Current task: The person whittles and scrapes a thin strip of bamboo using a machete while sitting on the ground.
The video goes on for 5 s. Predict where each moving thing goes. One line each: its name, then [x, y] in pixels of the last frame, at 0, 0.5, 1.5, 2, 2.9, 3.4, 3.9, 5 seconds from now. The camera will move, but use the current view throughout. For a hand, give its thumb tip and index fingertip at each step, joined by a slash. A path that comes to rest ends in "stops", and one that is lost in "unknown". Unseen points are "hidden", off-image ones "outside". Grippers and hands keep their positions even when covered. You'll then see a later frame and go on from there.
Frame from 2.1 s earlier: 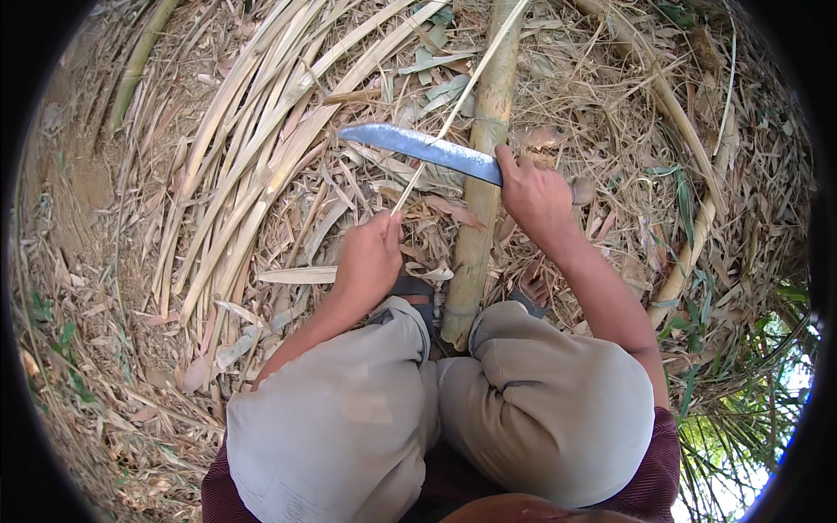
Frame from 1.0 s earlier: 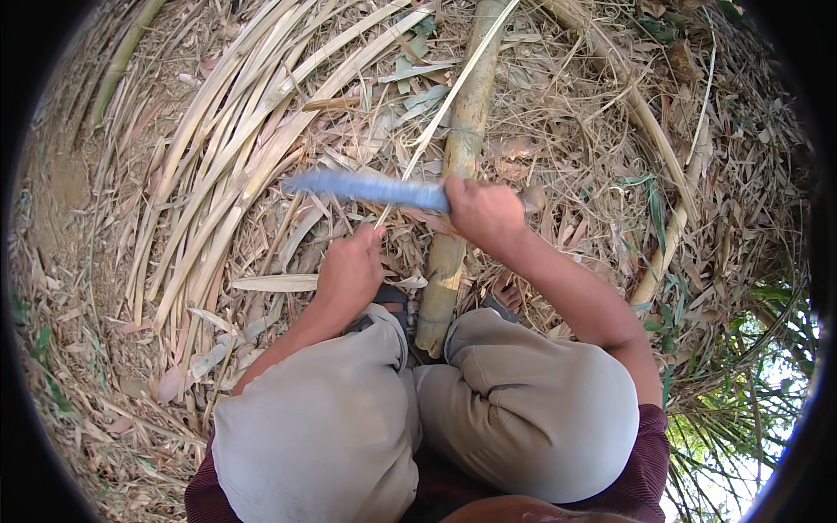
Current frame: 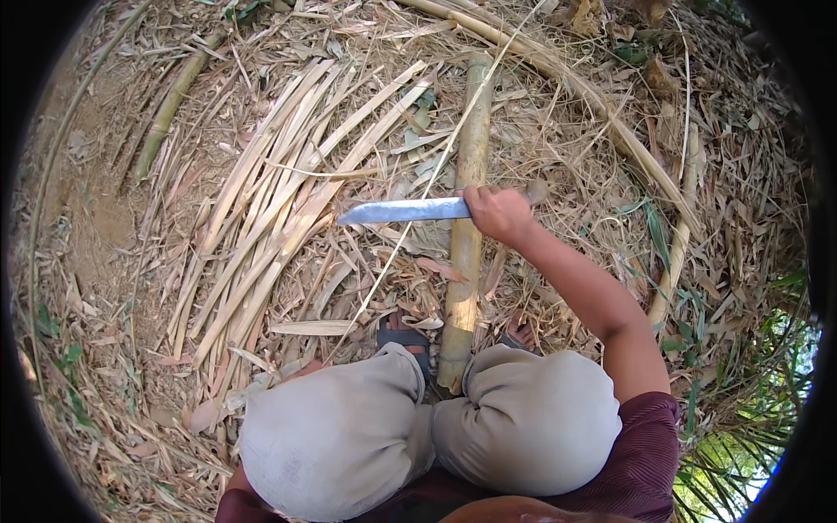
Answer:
machete with wooden handle: [434, 208] [480, 138] [479, 161] [498, 154] [554, 108] [652, 140] [582, 275] [473, 164]
long thin pale bamboo strip: [421, 199] [398, 193] [438, 202] [436, 195] [401, 141] [363, 183] [179, 98] [485, 141]
left hand: [329, 366]/[320, 365] [307, 382]/[291, 371] [392, 275]/[388, 294] [362, 291]/[357, 314] [253, 316]/[256, 336] [194, 362]/[195, 380] [162, 275]/[174, 305] [473, 166]/[479, 181]
right hand: [488, 187]/[494, 187] [516, 167]/[518, 167] [499, 191]/[505, 194] [525, 165]/[529, 167] [580, 143]/[580, 145] [623, 157]/[619, 161] [573, 307]/[564, 320] [501, 198]/[517, 194]

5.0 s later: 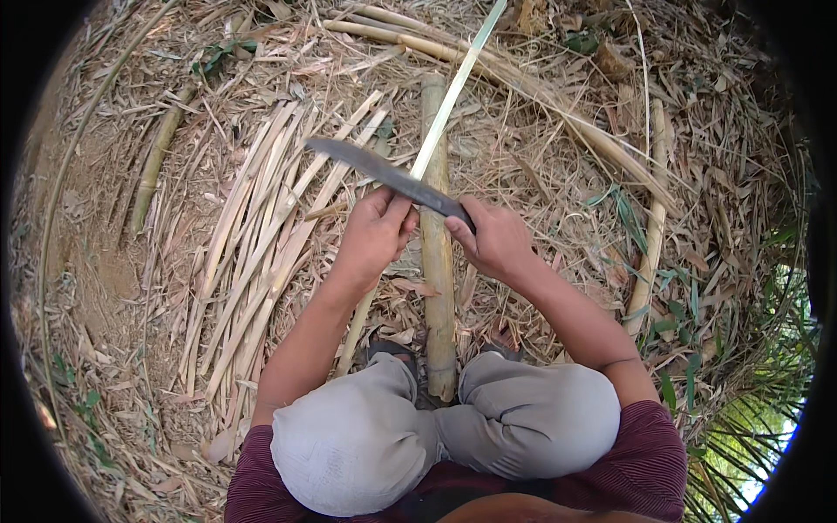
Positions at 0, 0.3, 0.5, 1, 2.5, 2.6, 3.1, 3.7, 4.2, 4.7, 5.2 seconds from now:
machete with wooden handle: [416, 191] [451, 155] [393, 241] [396, 245] [397, 255] [396, 256] [501, 170] [412, 249] [524, 218] [558, 220] [666, 217]
long thin pale bamboo strip: [418, 170] [430, 215] [422, 217] [422, 228] [419, 237] [418, 238] [414, 241] [430, 234] [373, 227] [96, 146] hidden
left hand: [411, 195]/[420, 207] [424, 239]/[429, 251] [413, 245]/[415, 257] [406, 259]/[410, 280] [411, 267]/[413, 272] [412, 268]/[414, 272] [410, 259]/[422, 273] [423, 268]/[425, 282] [370, 245]/[378, 266] [101, 160]/[114, 211] unknown
right hand: [443, 218]/[463, 210] [463, 213]/[481, 219] [427, 263]/[455, 253] [425, 279]/[454, 266] [420, 282]/[452, 264] [421, 280]/[452, 262] [500, 217]/[498, 243] [438, 267]/[464, 250] [531, 224]/[516, 259] [558, 259]/[559, 285] [666, 298]/[659, 294]

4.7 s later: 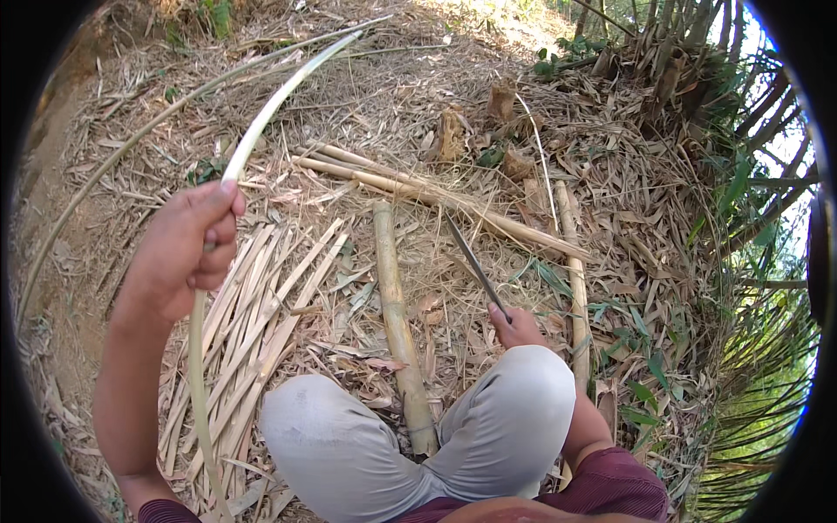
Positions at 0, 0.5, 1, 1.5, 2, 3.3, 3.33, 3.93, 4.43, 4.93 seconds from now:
machete with wooden handle: [484, 281] [510, 214] [424, 305] [397, 386] [397, 410] [399, 427] [406, 387] [519, 286] [399, 405] [411, 443]
long thin pale bamboo strip: [233, 173] [202, 82] [420, 343] [425, 347] [429, 374] [423, 390] [431, 404] [437, 408] [435, 390] [443, 405]
left hand: [229, 182]/[231, 212] [278, 3]/[262, 39] [425, 330]/[439, 343] [421, 375]/[425, 355] [426, 414]/[437, 422] [434, 453]/[436, 453] [449, 464]/[450, 465] [422, 420]/[443, 420] [431, 432]/[441, 434] [446, 447]/[448, 445]
right hand: [491, 307]/[499, 330] [529, 252]/[544, 270] [494, 327]/[492, 308] [431, 398]/[464, 344] [424, 427]/[475, 378] [440, 427]/[481, 386] [464, 404]/[493, 376] [470, 325]/[471, 322] [441, 431]/[469, 398] [437, 458]/[477, 402]

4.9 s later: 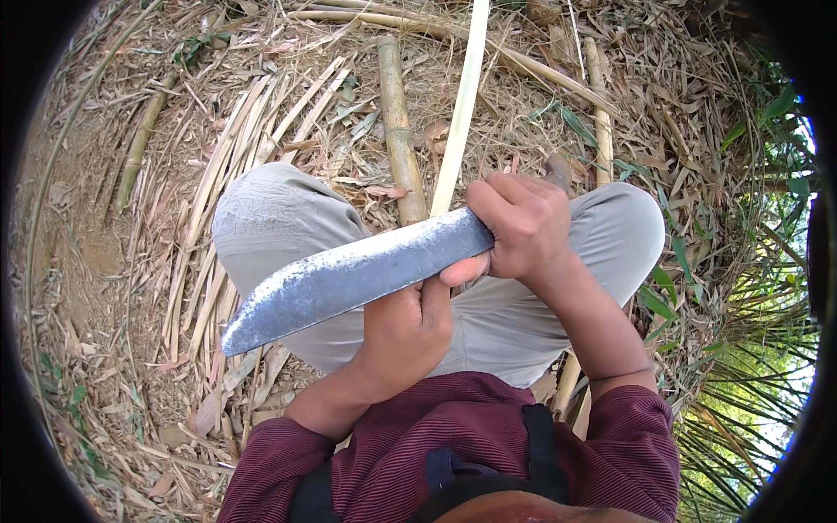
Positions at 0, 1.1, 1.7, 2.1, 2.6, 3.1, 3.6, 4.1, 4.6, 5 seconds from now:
machete with wooden handle: [399, 258] [451, 100] [369, 73] [422, 43] [437, 39] [455, 6] outside outside outside [638, 8]
long thin pale bamboo strip: [441, 207] [440, 248] [296, 71] outside hidden hidden hidden [103, 48] [147, 9] [182, 16]
left hand: [443, 266]/[447, 264] [446, 291]/[449, 298] [284, 80]/[317, 86] unknown
right hand: [430, 280]/[485, 210] [481, 164]/[503, 179] [414, 117]/[448, 141] [423, 80]/[443, 115] [426, 82]/[445, 106] [419, 51]/[430, 48] [465, 27]/[472, 44] [505, 3]/[511, 13] outside outside

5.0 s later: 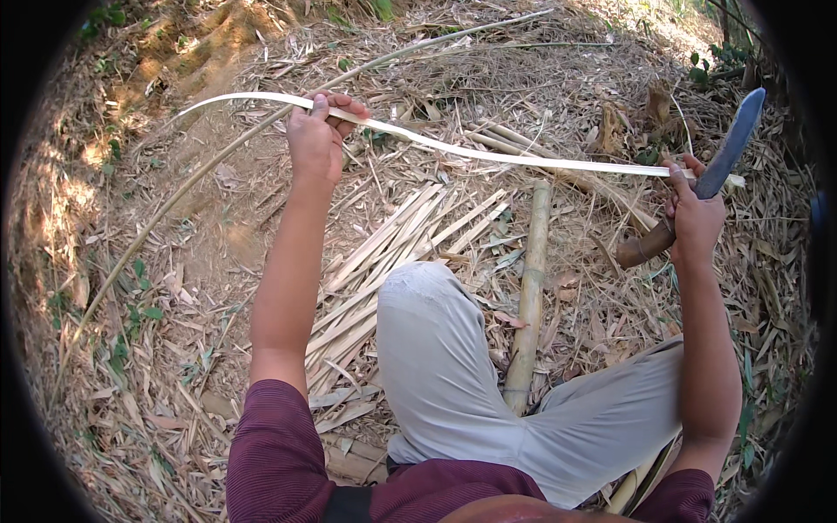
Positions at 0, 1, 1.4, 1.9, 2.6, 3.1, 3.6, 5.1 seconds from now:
machete with wooden handle: [717, 173] [698, 181] [693, 192] [698, 172] [656, 166] [571, 210] [563, 204] [558, 234]
long thin pale bamboo strip: [412, 136] [452, 134] [493, 143] [524, 226] [590, 210] [611, 209] [594, 193] [613, 212]
left hand: [316, 97]/[329, 95] [343, 108]/[357, 117] [405, 155]/[450, 157] [469, 233]/[469, 244] [583, 218]/[587, 248] [592, 232]/[592, 249] [582, 218]/[576, 244] [590, 221]/[607, 228]
right hand: [673, 163]/[681, 156] [674, 154]/[674, 161] [679, 162]/[676, 162] [678, 152]/[676, 147] [649, 211]/[653, 200] [584, 249]/[628, 246] [578, 234]/[626, 226] [579, 267]/[633, 238]

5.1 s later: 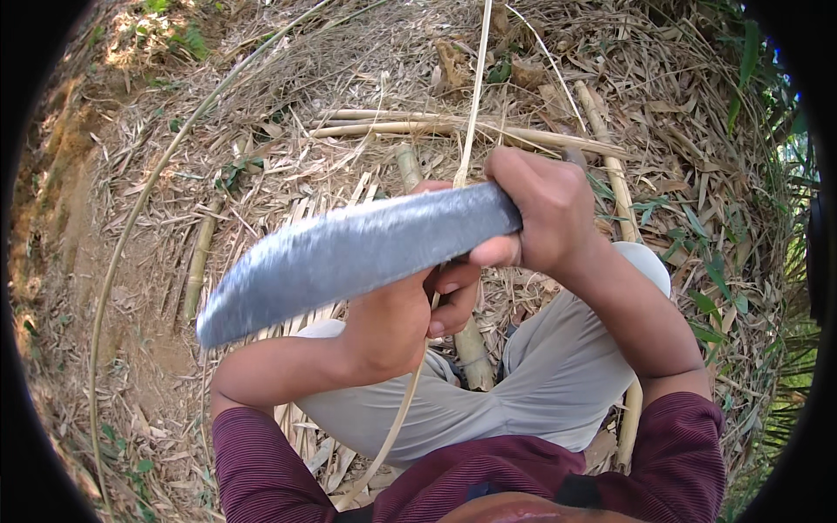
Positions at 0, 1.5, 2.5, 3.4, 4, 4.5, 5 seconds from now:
machete with wooden handle: [405, 235] [416, 188] [393, 221] [410, 188] [394, 159] [421, 192] [588, 69]
long thin pale bamboo strip: [460, 179] [458, 143] [449, 177] [438, 149] [414, 188] [448, 160] [440, 192]
left hand: [432, 210]/[462, 199] [448, 204]/[445, 163] [436, 232]/[438, 195] [439, 207]/[449, 227] [421, 203]/[436, 204] [441, 209]/[452, 224] [437, 219]/[454, 226]
right hand: [447, 264]/[503, 189] [447, 231]/[522, 166] [432, 262]/[513, 199] [434, 224]/[505, 162] [460, 212]/[523, 183] [441, 220]/[515, 174] [572, 74]/[537, 126]

